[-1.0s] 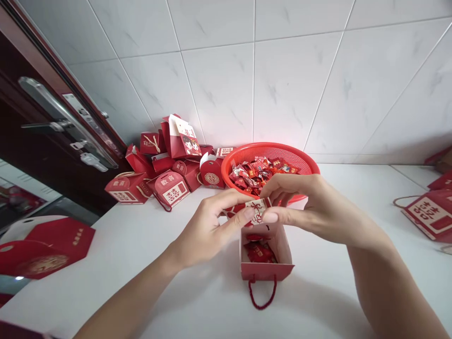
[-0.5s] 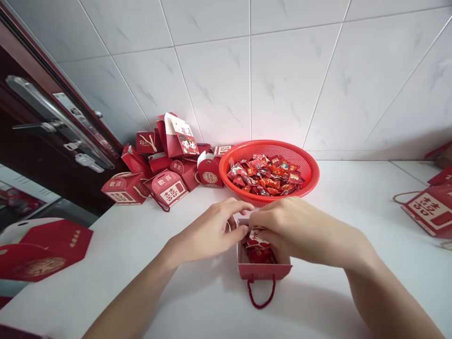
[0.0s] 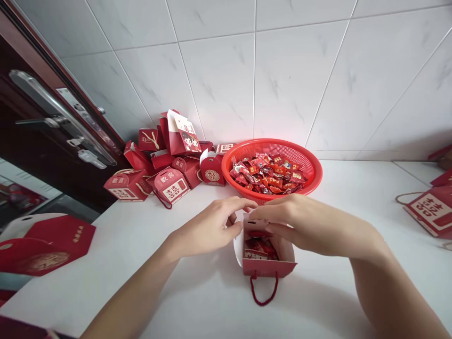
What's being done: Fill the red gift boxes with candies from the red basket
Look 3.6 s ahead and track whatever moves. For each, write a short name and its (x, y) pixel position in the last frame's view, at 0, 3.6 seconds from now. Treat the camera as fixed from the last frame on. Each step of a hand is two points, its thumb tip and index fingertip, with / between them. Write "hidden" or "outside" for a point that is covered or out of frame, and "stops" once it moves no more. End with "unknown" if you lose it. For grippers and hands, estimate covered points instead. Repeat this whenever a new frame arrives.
red gift box with red cord handles: (267, 252) (268, 267)
right hand: (272, 223)/(264, 240) (309, 250)/(309, 262)

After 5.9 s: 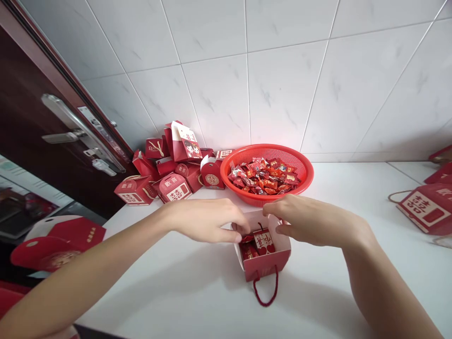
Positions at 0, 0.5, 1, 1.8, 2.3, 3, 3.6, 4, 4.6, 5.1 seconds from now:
red gift box with red cord handles: (263, 250) (260, 249) (262, 248) (255, 247) (256, 246) (261, 246) (261, 249) (263, 249) (263, 248) (260, 236)
left hand: (239, 238)/(245, 243) (231, 240)/(254, 230) (251, 247)/(249, 245) (240, 223)/(245, 223) (255, 250)/(254, 225) (260, 244)/(255, 223) (264, 246)/(262, 234) (259, 258)/(261, 238) (260, 266)/(259, 237) (258, 254)/(253, 229)
right hand: (285, 225)/(285, 232) (274, 217)/(271, 224) (272, 221)/(269, 222) (276, 223)/(263, 211) (272, 227)/(269, 224) (273, 225)/(267, 210) (271, 227)/(265, 221) (273, 230)/(264, 225) (273, 231)/(262, 226) (279, 235)/(269, 217)

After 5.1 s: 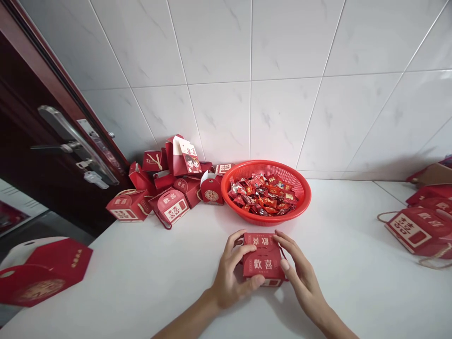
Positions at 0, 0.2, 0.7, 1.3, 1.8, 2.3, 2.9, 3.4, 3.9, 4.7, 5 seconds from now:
left hand: (262, 279)/(256, 251) (262, 278)/(255, 249) (263, 273)/(258, 247) (262, 275)/(257, 245) (258, 270)/(259, 248) (248, 249)/(247, 243) (218, 228)/(223, 222) (252, 250)/(253, 243) (255, 253)/(256, 243) (250, 249)/(257, 241) (246, 236)/(264, 223)
right hand: (282, 258)/(271, 238) (286, 256)/(277, 235) (286, 258)/(278, 236) (277, 258)/(268, 240) (276, 257)/(266, 239) (276, 258)/(267, 240) (276, 258)/(267, 239) (283, 247)/(275, 248) (303, 234)/(302, 231) (272, 251)/(264, 252) (274, 251)/(263, 242)

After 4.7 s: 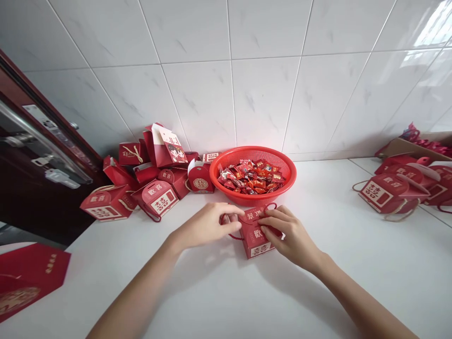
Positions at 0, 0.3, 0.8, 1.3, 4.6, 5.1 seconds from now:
red gift box with red cord handles: (257, 234) (256, 233) (258, 236) (258, 235) (374, 201) (374, 201)
red gift box with round gold emblem: (27, 280) (27, 280) (27, 280) (27, 280) (27, 280) (94, 261)
left hand: (242, 225)/(248, 219) (237, 213)/(253, 199) (253, 221)/(261, 206) (256, 223)/(259, 203) (26, 196)/(22, 191) unknown
right hand: (263, 225)/(256, 227) (264, 224)/(254, 218) (263, 213)/(250, 206) (257, 214)/(246, 210) (253, 218)/(249, 220) (252, 258)/(239, 265)

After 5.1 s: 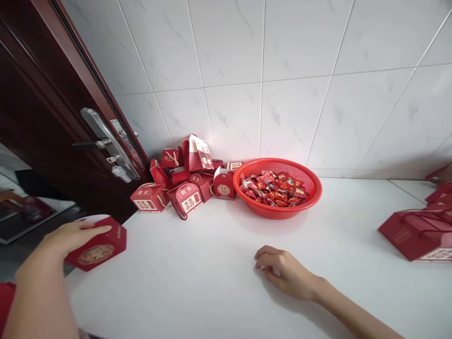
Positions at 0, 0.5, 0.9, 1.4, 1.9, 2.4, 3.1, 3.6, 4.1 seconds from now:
red gift box with round gold emblem: (138, 242) (180, 238) (269, 231) (266, 240) (265, 243) (264, 239) (256, 245) (257, 261) (254, 267)
right hand: (269, 271)/(255, 275) (266, 263)/(256, 261) (289, 223)/(281, 220) (285, 234)/(276, 228) (260, 237)/(271, 247) (292, 240)/(293, 233) (284, 253)/(287, 249) (275, 267)/(304, 286) (282, 284)/(295, 302)

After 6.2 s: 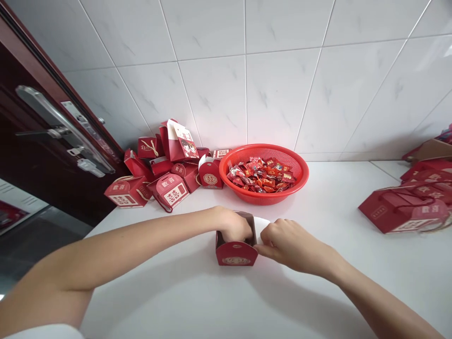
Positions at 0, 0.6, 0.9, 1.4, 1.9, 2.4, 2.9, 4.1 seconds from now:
red gift box with round gold emblem: (237, 241) (241, 232) stops
small red wrapped candy: hidden hidden hidden hidden (244, 173) (244, 172) (242, 173) (256, 163)
left hand: (249, 249)/(241, 250) (248, 188)/(253, 190) (246, 172)/(246, 169) (255, 184)/(249, 172) (254, 179)/(249, 171) (253, 177)/(248, 170) (251, 175)/(249, 170) (259, 161)/(256, 159)
right hand: (260, 244)/(281, 246) (278, 205)/(295, 216) (290, 177)/(293, 183) (279, 181)/(275, 168) (282, 180)/(275, 178) (282, 177)/(274, 172) (276, 159)/(271, 159) (258, 171)/(255, 162)

